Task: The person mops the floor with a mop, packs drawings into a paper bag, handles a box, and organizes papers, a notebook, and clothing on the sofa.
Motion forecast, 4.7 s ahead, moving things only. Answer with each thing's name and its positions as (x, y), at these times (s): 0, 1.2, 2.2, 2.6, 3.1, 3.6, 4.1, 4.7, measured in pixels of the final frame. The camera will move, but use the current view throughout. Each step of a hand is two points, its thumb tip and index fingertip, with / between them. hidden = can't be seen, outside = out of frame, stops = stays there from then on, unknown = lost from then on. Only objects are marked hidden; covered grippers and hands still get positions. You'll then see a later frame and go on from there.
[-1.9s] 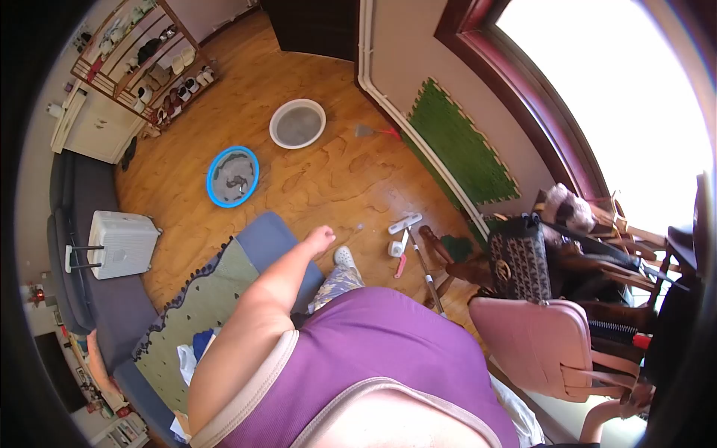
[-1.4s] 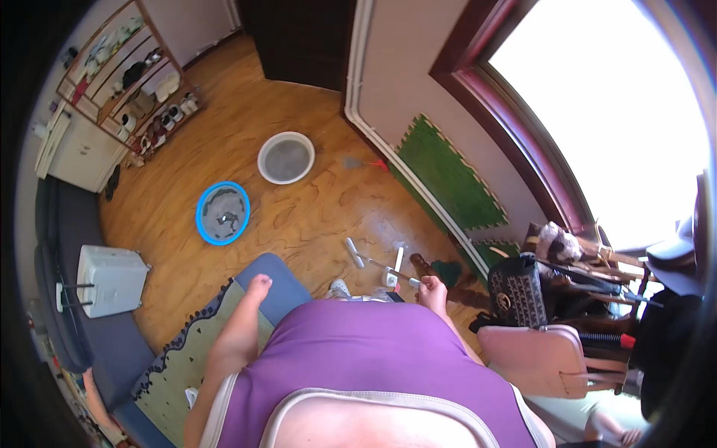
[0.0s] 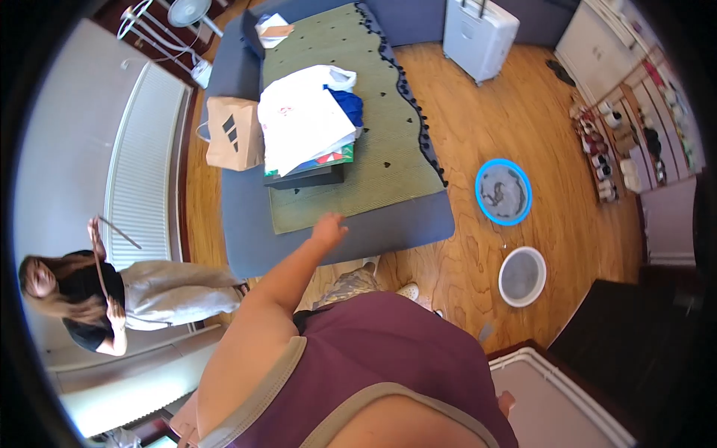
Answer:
flat mop with metal handle: (438, 314) (439, 340) (444, 354) stops
white printed sheet of paper: (308, 129) (334, 114) (533, 158) (540, 182) (556, 209) (556, 224) (555, 234) (553, 238)
left hand: (344, 231)/(342, 219) (323, 96)/(327, 94) (504, 125)/(504, 128) (513, 143)/(513, 146) (526, 169)/(526, 171) (527, 185)/(532, 183) (525, 190)/(530, 189) (519, 194)/(525, 193)
right hand: (507, 391)/(507, 392) (450, 288)/(453, 291) (547, 214)/(541, 213) (552, 229)/(546, 230) (561, 254)/(558, 251) (565, 267)/(562, 263) (567, 272)/(567, 266) (561, 277)/(563, 271)

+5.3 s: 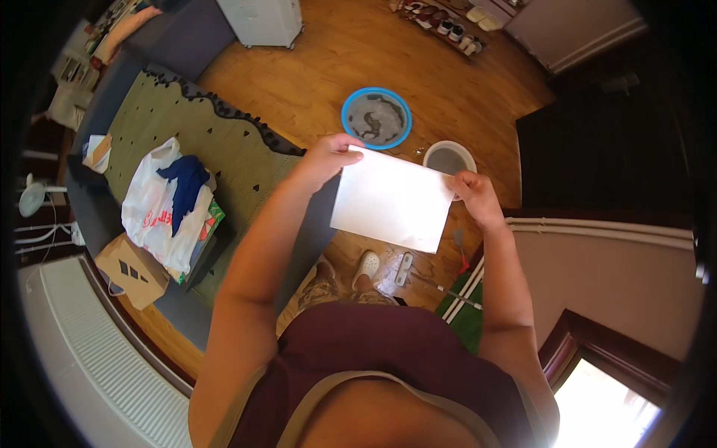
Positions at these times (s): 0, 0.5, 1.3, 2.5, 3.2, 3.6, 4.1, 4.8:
white printed sheet of paper: (392, 202) (356, 207) (279, 197) (255, 191) (302, 85) (283, 131) (265, 186) (287, 192)
brown Adidas paper bag: (132, 271) (132, 271) (132, 271) (111, 279) (190, 143) (272, 140) (248, 186) (231, 190)
left hand: (362, 157)/(364, 150) (350, 187)/(349, 185) (219, 195)/(217, 190) (113, 291)/(114, 296) (193, 221)/(188, 214) (252, 223)/(254, 209) (273, 215)/(273, 205) (237, 200)/(242, 190)
right hand: (448, 188)/(449, 190) (357, 192)/(367, 193) (295, 186)/(299, 182) (263, 178)/(266, 174) (297, 83)/(296, 85) (342, 78)/(331, 89) (269, 195)/(274, 195) (249, 195)/(253, 194)

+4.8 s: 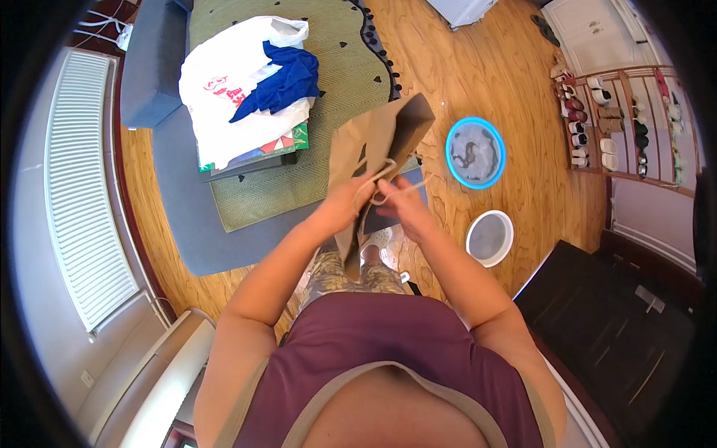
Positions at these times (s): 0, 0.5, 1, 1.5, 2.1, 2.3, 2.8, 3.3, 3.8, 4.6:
white printed sheet of paper: (409, 201) (422, 220) (522, 157) (406, 211) hidden hidden hidden hidden hidden hidden
brown Adidas paper bag: (375, 168) (348, 159) (336, 166) (309, 167) (298, 170) (257, 155) (195, 131) stops
dark blue cloth: (283, 82) (283, 82) (283, 82) (283, 82) (283, 82) (283, 82) (276, 70) (256, 124) (236, 184) (195, 181)
white plastic bag with red print: (233, 90) (233, 90) (233, 90) (233, 90) (233, 90) (233, 90) (233, 90) (233, 90) (243, 85) (184, 111)
left hand: (376, 186)/(379, 171) (266, 147)/(261, 162) (313, 163)/(305, 173) (304, 161)/(297, 175) (311, 154)/(313, 161) (275, 99)/(266, 81) (274, 77)/(274, 75) (222, 74)/(232, 71) (260, 111)/(260, 104) (182, 172)/(190, 170)
right hand: (381, 181)/(378, 176) (441, 184)/(437, 163) (568, 182)/(571, 160) (472, 188)/(460, 163) (336, 195)/(339, 165) (318, 206)/(306, 170) (303, 149)/(294, 111) (263, 125)/(250, 95) (251, 184)/(242, 165) (181, 155)/(191, 155)

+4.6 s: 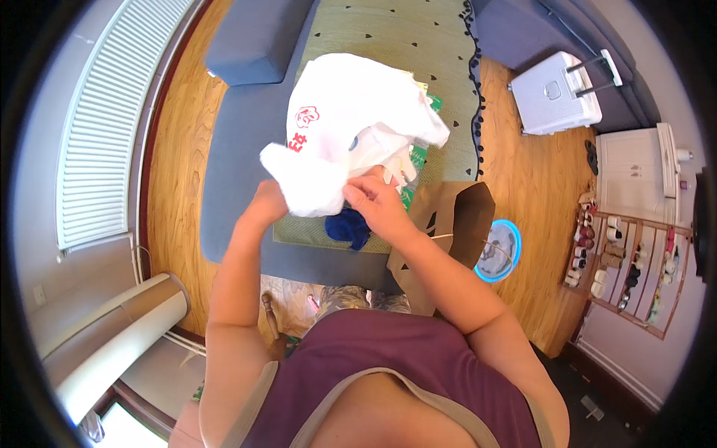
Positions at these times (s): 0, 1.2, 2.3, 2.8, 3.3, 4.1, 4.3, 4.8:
white plastic bag with red print: (347, 132) (352, 179) (366, 167) (395, 182) (421, 176) (366, 174) (354, 177) (236, 161)
left hand: (303, 187)/(305, 186) (265, 174)/(272, 118) (380, 256)/(406, 203) (341, 224)/(346, 211) (423, 295)/(436, 276) (400, 203)/(395, 167) (381, 237)/(380, 195) (141, 163)/(145, 134)
right hand: (346, 192)/(347, 192) (401, 193)/(413, 149) (463, 109)/(466, 89) (459, 142)/(463, 114) (435, 187)/(443, 130) (412, 183)/(399, 187) (382, 194)/(369, 195) (515, 211)/(520, 196)

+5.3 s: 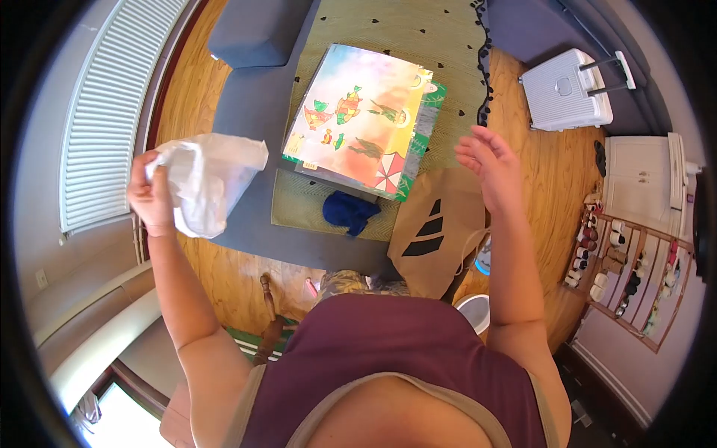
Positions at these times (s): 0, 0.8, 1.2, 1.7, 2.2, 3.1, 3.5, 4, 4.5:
brown Adidas paper bag: (437, 230) (437, 230) (442, 225) (455, 229) (446, 246) (432, 230) (429, 232) (434, 230) (438, 213)
white plastic bag with red print: (204, 179) (281, 182) stops
left hand: (158, 166)/(158, 155) (348, 151)/(336, 122) (421, 183)/(427, 146) (411, 181)/(422, 149) (450, 241)/(476, 240) (439, 238)/(440, 232) (431, 231)/(444, 222) (424, 224)/(458, 195) (437, 242)/(468, 225)
right hand: (473, 141)/(472, 130) (528, 206)/(536, 195) (479, 233)/(481, 216) (494, 223)/(490, 207) (490, 243)/(489, 219) (455, 255)/(451, 253) (536, 268)/(541, 254) (466, 217)/(460, 219) (420, 198)/(422, 192)

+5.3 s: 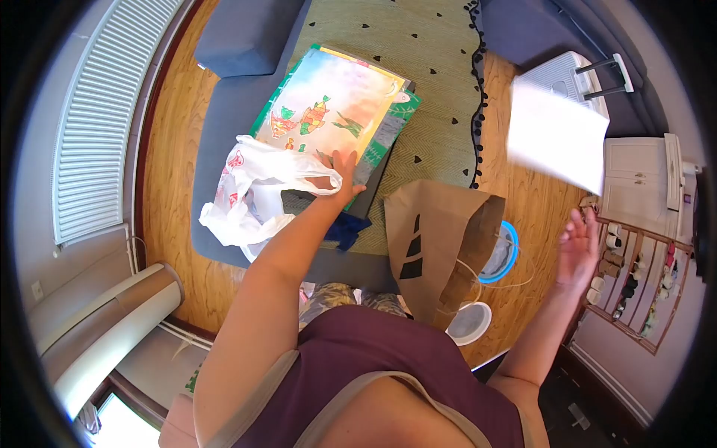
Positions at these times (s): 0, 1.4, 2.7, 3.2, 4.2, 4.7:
stack of colorful drawings: (334, 121) (349, 139) (339, 150) (338, 159) (313, 135) (355, 151)
left hand: (360, 190)/(352, 153) (312, 149)/(293, 122) (296, 133)/(286, 124) (290, 136)/(285, 128) (251, 116)/(241, 105) (289, 168)/(260, 154)
right hand: (591, 224)/(585, 208) (394, 165)/(405, 164) (377, 170)/(380, 169) (376, 163)/(377, 164) (366, 173)/(369, 164) (398, 162)/(404, 154)

